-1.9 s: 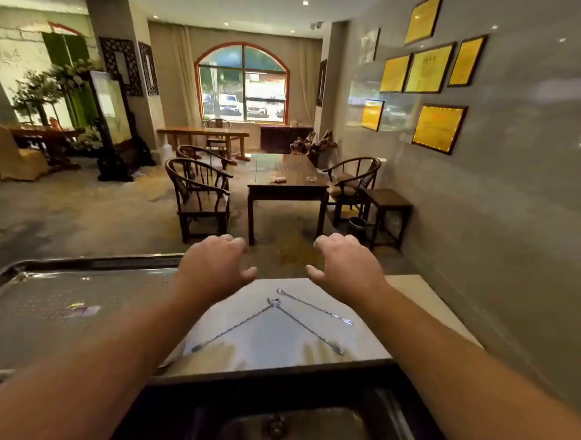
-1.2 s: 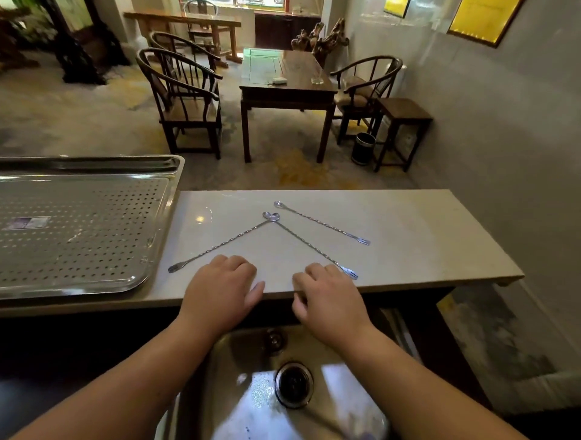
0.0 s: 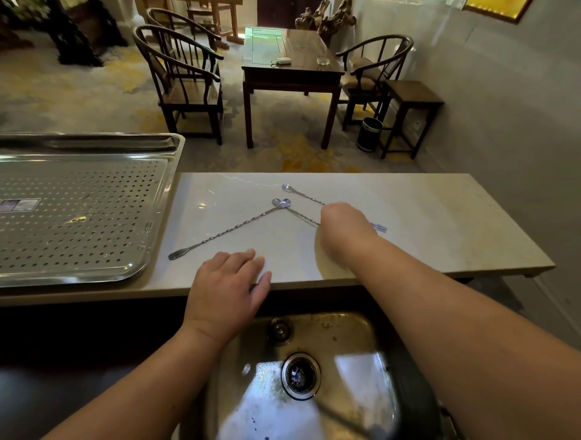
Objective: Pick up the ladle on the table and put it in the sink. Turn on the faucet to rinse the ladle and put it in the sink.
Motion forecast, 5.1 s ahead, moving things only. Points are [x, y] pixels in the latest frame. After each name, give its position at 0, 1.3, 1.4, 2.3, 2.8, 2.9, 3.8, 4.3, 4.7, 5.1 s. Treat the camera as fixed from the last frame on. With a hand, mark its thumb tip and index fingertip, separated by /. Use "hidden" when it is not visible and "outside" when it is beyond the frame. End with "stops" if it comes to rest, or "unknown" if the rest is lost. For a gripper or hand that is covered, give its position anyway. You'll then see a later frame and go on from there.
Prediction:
twisted steel bar spoon: [318, 225] [316, 248] [306, 253] [340, 410] [353, 427] [351, 427] [349, 435] outside [349, 436] [346, 437]
metal faucet lever: hidden hidden hidden outside outside outside [449, 435] stops
left hand: [262, 272]/[256, 260] [285, 264]/[276, 274] [281, 263]/[272, 273] [299, 415]/[290, 420] [317, 425]/[310, 424] [316, 424]/[309, 424] [326, 430]/[315, 423] [324, 435]/[321, 432] [327, 430]/[324, 427] [324, 433]/[322, 430]
right hand: [340, 228]/[332, 233] [310, 252]/[308, 264] [321, 255]/[315, 267] [427, 418]/[416, 413] [427, 404]/[415, 396] [420, 404]/[411, 397] [391, 407]/[381, 403] [392, 415]/[385, 413] [399, 412]/[397, 407] [396, 413]/[393, 415]

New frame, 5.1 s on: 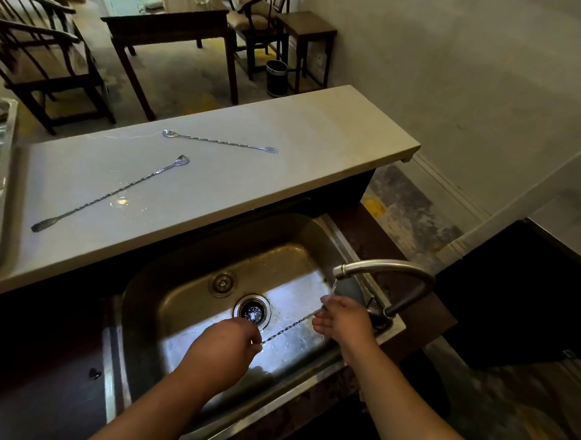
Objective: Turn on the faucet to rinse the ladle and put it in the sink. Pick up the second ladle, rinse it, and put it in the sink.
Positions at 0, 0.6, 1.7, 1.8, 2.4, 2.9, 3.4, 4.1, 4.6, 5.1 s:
twisted steel bar spoon: [278, 334] [200, 333] [185, 345] [185, 334] stops
twisted steel bar spoon: [112, 193] [112, 193] [112, 193] [112, 193] [121, 188] [157, 210] [272, 328] [279, 310] [279, 313] [231, 312]
left hand: [262, 340]/[261, 339] [195, 345]/[194, 349] [201, 333]/[193, 337] [204, 309]/[194, 318] [76, 195]/[91, 203] [140, 221]/[132, 226] [257, 334]/[251, 339] [265, 310]/[259, 314] [263, 314]/[260, 317] [211, 329]/[211, 337]
right hand: [323, 303]/[320, 305] [239, 232]/[233, 204] [229, 233]/[217, 203] [228, 233]/[216, 204] [224, 233]/[212, 205] [227, 228]/[214, 204] [316, 300]/[310, 290] [322, 291]/[312, 288] [325, 292]/[312, 290] [262, 249]/[260, 218]

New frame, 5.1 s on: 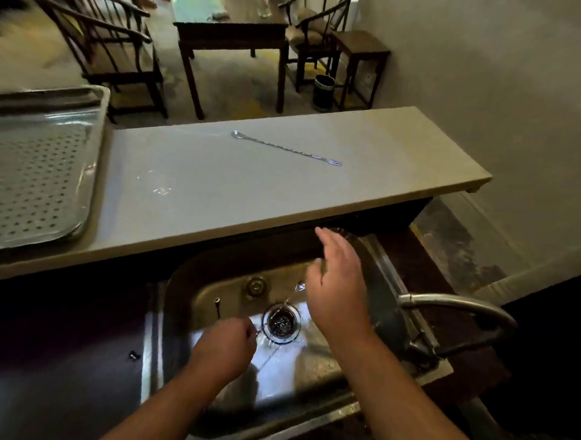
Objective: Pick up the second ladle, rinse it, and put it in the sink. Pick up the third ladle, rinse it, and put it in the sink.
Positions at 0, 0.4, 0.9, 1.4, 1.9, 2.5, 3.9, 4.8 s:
twisted steel bar spoon: [270, 319] [219, 343] [220, 346] [225, 338] [238, 334] stops
twisted steel bar spoon: [286, 149] [286, 149] [286, 149] [286, 149] [286, 149] [288, 148] [251, 166] [215, 181]
left hand: [250, 333]/[249, 342] [214, 355]/[214, 359] [215, 360]/[214, 362] [228, 342]/[223, 350] [256, 182]/[251, 193] [287, 144]/[286, 149] [265, 153]/[260, 147] [198, 185]/[185, 188]
right hand: [319, 262]/[320, 229] [257, 251]/[247, 212] [254, 252]/[246, 214] [253, 255]/[246, 215] [255, 253]/[244, 219] [257, 245]/[245, 220] [254, 253]/[244, 217] [257, 248]/[245, 216]

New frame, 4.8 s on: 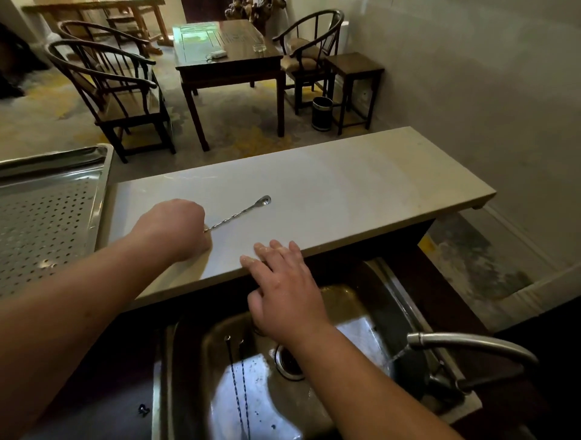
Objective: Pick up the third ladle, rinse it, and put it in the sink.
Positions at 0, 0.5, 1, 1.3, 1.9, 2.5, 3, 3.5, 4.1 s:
twisted steel bar spoon: [216, 226] [286, 320] [338, 386] [338, 381] [338, 378] [338, 384] [337, 388] [335, 389] [322, 385]
left hand: [200, 232]/[187, 236] [259, 325]/[257, 323] [322, 392]/[323, 395] [323, 385]/[324, 389] [319, 383]/[322, 386] [320, 388]/[326, 388] [322, 394]/[324, 398] [319, 394]/[319, 400] [306, 392]/[305, 399]
right hand: [261, 293]/[247, 260] [352, 349]/[341, 341] [382, 354]/[374, 350] [384, 349]/[372, 347] [384, 348]/[368, 349] [385, 352]/[370, 352] [383, 353]/[367, 355] [382, 352]/[364, 356] [375, 350]/[365, 346]

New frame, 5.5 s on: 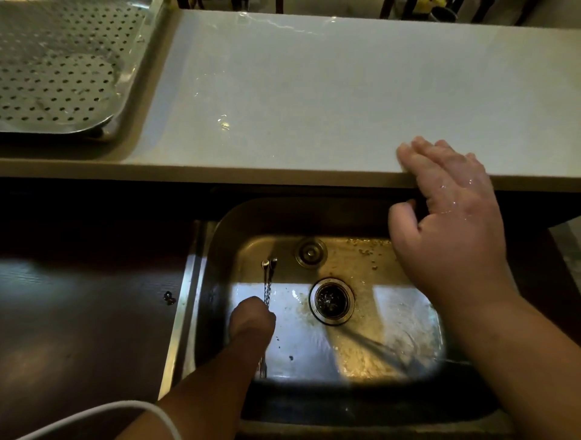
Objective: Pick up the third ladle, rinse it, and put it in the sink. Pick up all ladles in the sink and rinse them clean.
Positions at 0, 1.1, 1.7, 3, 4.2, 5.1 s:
twisted steel bar spoon: [266, 304] [384, 328] [460, 394] [439, 388] [432, 357] [431, 359]
twisted steel bar spoon: [268, 304] [388, 332] [465, 398] [444, 394] [436, 362] [434, 365]
twisted steel bar spoon: [269, 304] [374, 320] [439, 377] [422, 373] [416, 345] [417, 345]
left hand: [264, 314]/[262, 314] [371, 333]/[362, 340] [431, 383]/[414, 403] [401, 380]/[376, 386] [399, 344]/[374, 336] [397, 346]/[372, 347]
right hand: [409, 204]/[406, 150] [404, 334]/[388, 330] [556, 371]/[495, 339] [528, 362]/[489, 346] [501, 346]/[472, 335] [500, 352]/[482, 333]

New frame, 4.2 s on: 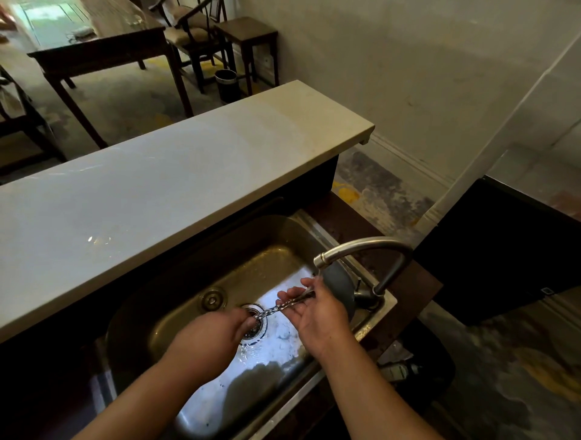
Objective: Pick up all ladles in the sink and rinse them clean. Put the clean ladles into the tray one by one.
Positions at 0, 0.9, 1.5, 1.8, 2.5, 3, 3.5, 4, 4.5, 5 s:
twisted steel bar spoon: [267, 312] [270, 313] [276, 313] [274, 316] [274, 306] [240, 283] [210, 222] [192, 241] [107, 215] [3, 226]
twisted steel bar spoon: [268, 313] [271, 315] [276, 316] [275, 318] [275, 306] [241, 282] [211, 224] [193, 241] [108, 215] [6, 228]
twisted steel bar spoon: [266, 311] [269, 311] [275, 310] [273, 313] [273, 306] [238, 283] [208, 222] [190, 242] [105, 217] outside
left hand: [253, 318]/[243, 325] [257, 320]/[246, 333] [258, 324]/[249, 340] [258, 326]/[249, 341] [264, 316]/[263, 334] [242, 302]/[236, 304] [173, 246]/[174, 243] [194, 263]/[187, 272] [98, 222]/[109, 226] outside
right hand: [311, 278]/[297, 283] [310, 282]/[301, 278] [351, 277]/[356, 266] [352, 278]/[341, 272] [271, 293]/[260, 298] [240, 255]/[223, 260] [229, 190]/[209, 193] [183, 216]/[165, 229] [86, 183]/[68, 208] outside

